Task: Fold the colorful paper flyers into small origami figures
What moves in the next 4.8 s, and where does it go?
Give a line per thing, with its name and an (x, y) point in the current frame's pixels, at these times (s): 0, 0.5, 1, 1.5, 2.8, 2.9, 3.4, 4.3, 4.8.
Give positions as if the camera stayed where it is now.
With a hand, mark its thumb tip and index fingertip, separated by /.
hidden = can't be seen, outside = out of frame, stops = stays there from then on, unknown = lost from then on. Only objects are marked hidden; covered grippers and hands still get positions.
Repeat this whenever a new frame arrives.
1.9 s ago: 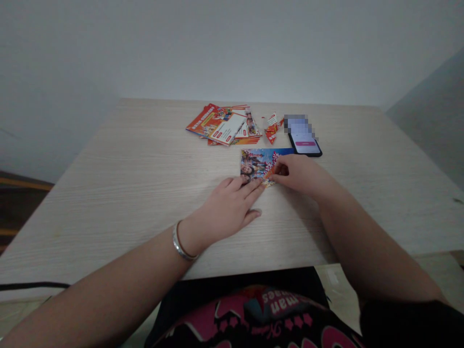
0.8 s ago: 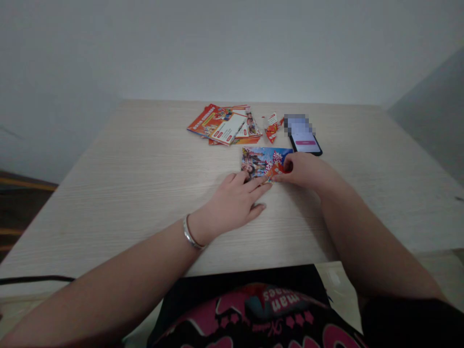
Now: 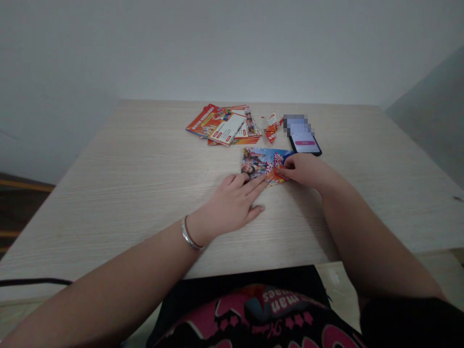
left hand: (264, 209)/(268, 182) (265, 209)/(270, 186) (264, 208)/(272, 186) (259, 210)/(265, 189) (241, 200)/(251, 187) (235, 196)/(245, 189) (235, 198)/(246, 195) (234, 198)/(245, 196) (234, 196)/(243, 198)
right hand: (276, 171)/(285, 176) (277, 171)/(284, 170) (269, 180)/(282, 179) (271, 184)/(284, 177) (273, 184)/(280, 176) (273, 184)/(278, 174) (274, 183)/(275, 166) (269, 184)/(269, 182) (270, 197)/(268, 196)

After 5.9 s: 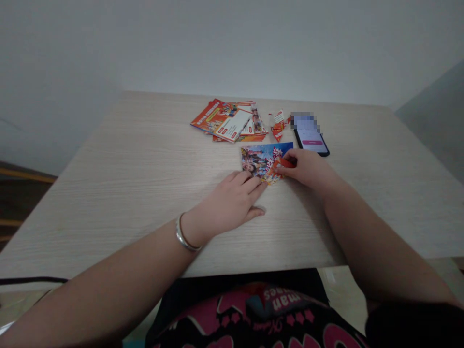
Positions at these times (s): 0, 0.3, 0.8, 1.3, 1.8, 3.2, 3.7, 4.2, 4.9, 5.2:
left hand: (263, 213)/(264, 187) (266, 214)/(269, 184) (266, 210)/(272, 184) (262, 214)/(266, 188) (249, 212)/(250, 202) (255, 184)/(252, 182) (259, 175)/(254, 179) (254, 177)/(249, 182) (228, 165)/(224, 169) (231, 165)/(229, 168)
right hand: (273, 169)/(284, 168) (278, 168)/(285, 165) (274, 180)/(282, 173) (284, 175)/(296, 174) (293, 172)/(302, 173) (271, 173)/(267, 174) (266, 172)/(262, 174) (267, 176)/(264, 179) (293, 158)/(292, 159) (288, 151)/(282, 149)

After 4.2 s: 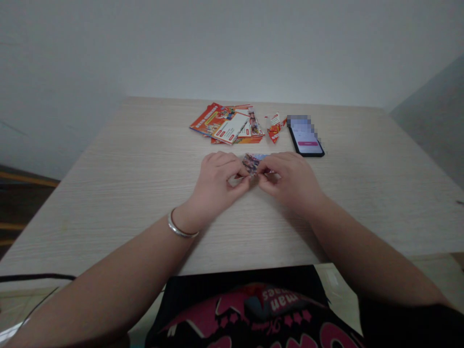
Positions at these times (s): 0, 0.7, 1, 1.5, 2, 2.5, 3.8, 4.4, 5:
blue and orange paper flyer: (256, 164) (254, 160) (254, 160) (256, 168) (258, 169) (267, 163) (245, 168) (241, 174) (238, 172)
left hand: (250, 176)/(245, 181) (225, 165)/(221, 169) (227, 166)/(226, 168) (243, 178)/(243, 180) (233, 181)/(232, 184) (216, 175)/(217, 177) (234, 191)/(238, 176) (236, 197)/(242, 179) (237, 192)/(238, 190)
right hand: (262, 176)/(259, 178) (287, 159)/(286, 159) (282, 151)/(277, 150) (259, 175)/(257, 177) (264, 175)/(261, 178) (275, 169)/(273, 172) (260, 177)/(259, 158) (259, 184)/(250, 168) (259, 182)/(248, 173)

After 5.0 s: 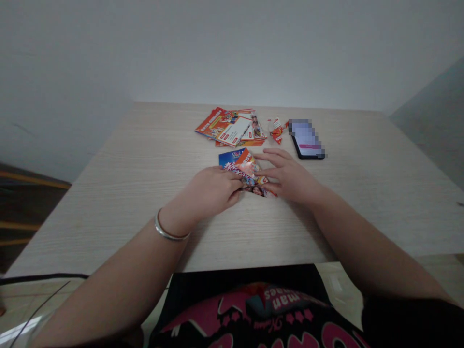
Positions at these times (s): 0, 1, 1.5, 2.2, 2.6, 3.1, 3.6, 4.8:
left hand: (242, 192)/(241, 190) (240, 207)/(246, 186) (243, 199)/(242, 200) (237, 178)/(237, 180) (234, 177)/(230, 179) (234, 175)/(230, 176) (233, 176)/(231, 174) (248, 189)/(247, 168)
right hand: (262, 184)/(252, 175) (259, 190)/(253, 187) (258, 189)/(253, 188) (261, 187)/(261, 190) (260, 182)/(248, 179) (257, 183)/(248, 184) stops

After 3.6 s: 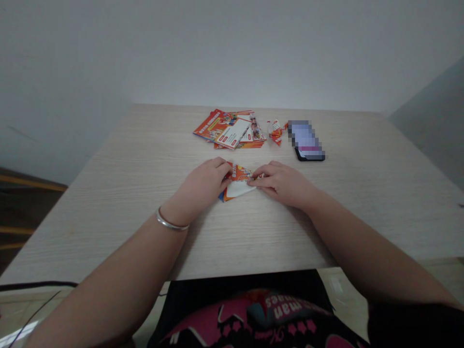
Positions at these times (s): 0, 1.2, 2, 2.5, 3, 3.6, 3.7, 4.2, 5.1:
left hand: (231, 178)/(230, 176) (248, 192)/(246, 171) (245, 189)/(247, 175) (247, 197)/(252, 190) (243, 197)/(251, 188) (257, 206)/(259, 187) (258, 208)/(260, 187) (258, 209)/(261, 188) (260, 209)/(258, 182)
right hand: (257, 185)/(247, 187) (259, 187)/(249, 188) (259, 183)/(265, 185) (259, 184)/(265, 184) (259, 183)/(264, 184) (267, 183)/(275, 187) (266, 183)/(275, 187) (269, 182)/(277, 186) (266, 185)/(275, 193)

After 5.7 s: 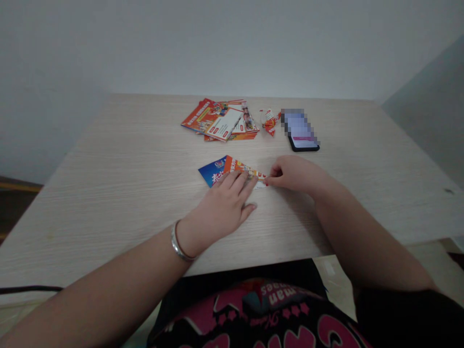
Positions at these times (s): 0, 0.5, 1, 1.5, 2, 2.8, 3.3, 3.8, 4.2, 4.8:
blue and orange paper flyer: (231, 174) (230, 175) (230, 175) (231, 175) (231, 175) (232, 175) (231, 174) (234, 167) stops
right hand: (264, 182)/(273, 186) (266, 176)/(274, 177) (272, 172)/(279, 175) (271, 176)/(276, 177) (272, 177)/(279, 177) (274, 171)/(277, 174) (267, 177)/(271, 175) (267, 176)/(261, 177) (266, 175)/(259, 179) unknown

